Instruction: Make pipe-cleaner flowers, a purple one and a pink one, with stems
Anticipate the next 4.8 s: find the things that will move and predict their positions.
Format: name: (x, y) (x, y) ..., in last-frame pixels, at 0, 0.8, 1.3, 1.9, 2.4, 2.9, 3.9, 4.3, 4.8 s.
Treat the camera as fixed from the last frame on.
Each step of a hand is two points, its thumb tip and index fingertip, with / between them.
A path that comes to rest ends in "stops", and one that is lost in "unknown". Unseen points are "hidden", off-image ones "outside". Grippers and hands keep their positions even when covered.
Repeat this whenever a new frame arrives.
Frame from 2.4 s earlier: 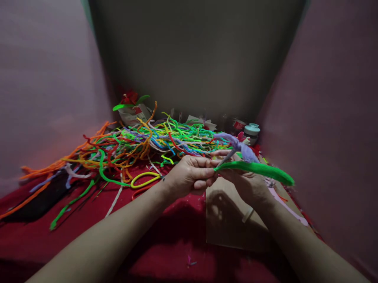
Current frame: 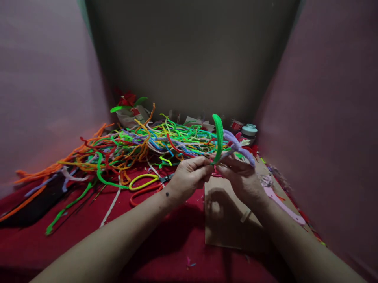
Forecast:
left hand: (217, 167)/(207, 177) (217, 170)/(216, 172) (217, 165)/(209, 175) (218, 169)/(217, 176) (217, 167)/(212, 176) (219, 170)/(214, 181) (217, 169)/(211, 179) (218, 170)/(213, 179) (216, 167)/(210, 176)
right hand: (216, 167)/(212, 159) (216, 164)/(214, 159) (217, 165)/(215, 158) (217, 165)/(214, 160) (216, 169)/(213, 157) (217, 167)/(213, 161) (218, 167)/(213, 167) (216, 167)/(216, 166) (215, 166)/(213, 160)

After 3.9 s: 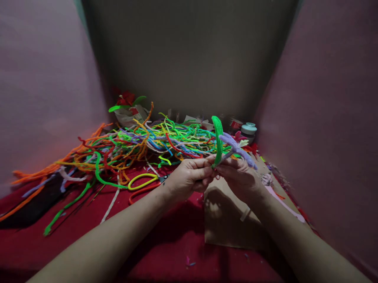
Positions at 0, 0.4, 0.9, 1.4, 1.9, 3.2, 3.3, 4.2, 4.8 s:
left hand: (216, 168)/(210, 177) (217, 169)/(213, 178) (215, 165)/(209, 175) (219, 172)/(218, 174) (216, 170)/(213, 175) (212, 169)/(217, 172) (213, 169)/(218, 171) (215, 165)/(208, 176) (215, 171)/(216, 169)

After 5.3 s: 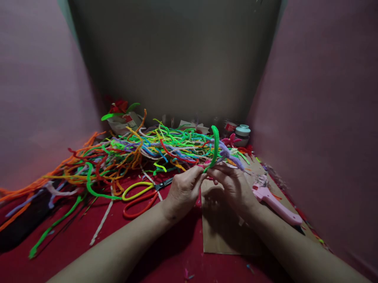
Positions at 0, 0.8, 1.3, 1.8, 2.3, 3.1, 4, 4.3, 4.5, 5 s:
left hand: (205, 176)/(209, 178) (209, 171)/(205, 182) (211, 175)/(213, 181) (212, 174)/(209, 183) (215, 175)/(216, 178) (213, 175)/(213, 178) (214, 174)/(214, 185) (211, 172)/(211, 182) (211, 171)/(211, 182) (213, 181)/(212, 186)
right hand: (210, 170)/(206, 177) (212, 170)/(205, 171) (212, 173)/(209, 169) (212, 172)/(209, 168) (212, 169)/(208, 167) (212, 170)/(211, 169) (211, 170)/(211, 173) (210, 171)/(209, 176) (210, 172)/(207, 172) (211, 177)/(207, 176)

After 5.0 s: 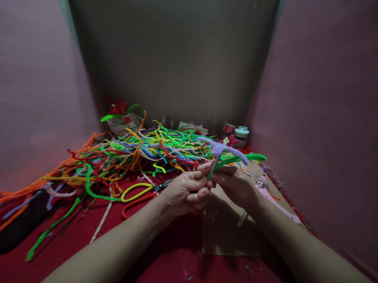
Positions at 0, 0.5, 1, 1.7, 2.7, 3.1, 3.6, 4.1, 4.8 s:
purple pipe-cleaner flower with green leaf and stem: (220, 153) (222, 155) (227, 152) (235, 150) (231, 150) (231, 150) (229, 151) (233, 152) (222, 153)
left hand: (211, 182)/(211, 187) (205, 177)/(210, 184) (210, 174)/(209, 183) (195, 160)/(197, 166) (192, 177)/(194, 183) (193, 176)/(195, 182) (207, 180)/(209, 168) (210, 176)/(211, 173) (212, 174)/(209, 181)
right hand: (210, 178)/(206, 177) (208, 172)/(205, 180) (210, 175)/(203, 170) (216, 167)/(212, 162) (218, 166)/(214, 164) (217, 168)/(214, 166) (216, 168)/(212, 165) (216, 167)/(212, 167) (213, 171)/(204, 169)

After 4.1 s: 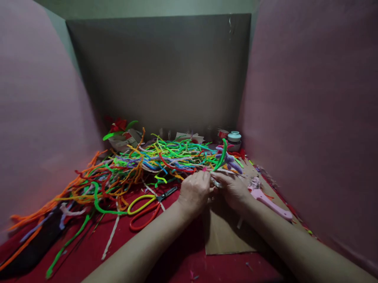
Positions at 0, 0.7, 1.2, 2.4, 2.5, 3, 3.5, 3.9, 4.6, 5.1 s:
purple pipe-cleaner flower with green leaf and stem: (226, 158) (216, 160) (217, 160) (212, 159) (211, 158) (216, 161) stops
left hand: (208, 181)/(208, 178) (208, 179)/(206, 187) (209, 183)/(210, 186) (207, 179)/(205, 187) (206, 179)/(204, 187) (207, 184)/(206, 190) stops
right hand: (212, 173)/(209, 173) (209, 177)/(201, 176) (208, 182)/(204, 177) (207, 180)/(203, 180) (207, 181)/(202, 178) (208, 181)/(205, 177) (207, 180)/(205, 181) (207, 181)/(203, 180) (207, 180)/(206, 180) (209, 178)/(204, 182)

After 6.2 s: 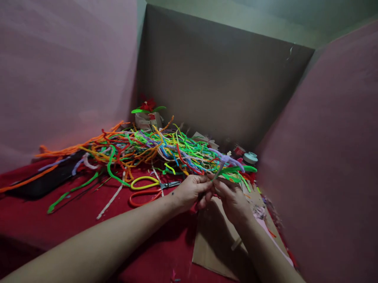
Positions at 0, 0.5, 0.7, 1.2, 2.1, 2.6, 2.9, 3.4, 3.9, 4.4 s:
purple pipe-cleaner flower with green leaf and stem: (224, 163) (230, 167) (228, 169) (230, 168) (229, 168) (231, 168) (228, 169) (227, 186) (225, 179) (231, 171)
left hand: (217, 181)/(214, 193) (217, 187)/(217, 190) (213, 188)/(216, 192) (217, 182)/(212, 192) (214, 183)/(207, 191) (215, 185)/(213, 193) (211, 171)/(211, 174) (217, 176)/(210, 191) (208, 171)/(213, 189) (210, 168)/(208, 168)
right hand: (214, 181)/(207, 181) (216, 181)/(210, 180) (213, 183)/(209, 186) (214, 183)/(208, 187) (212, 182)/(207, 179) (215, 183)/(209, 180) (213, 184)/(208, 181) (208, 199)/(209, 194) (210, 188)/(206, 188) (216, 182)/(211, 182)

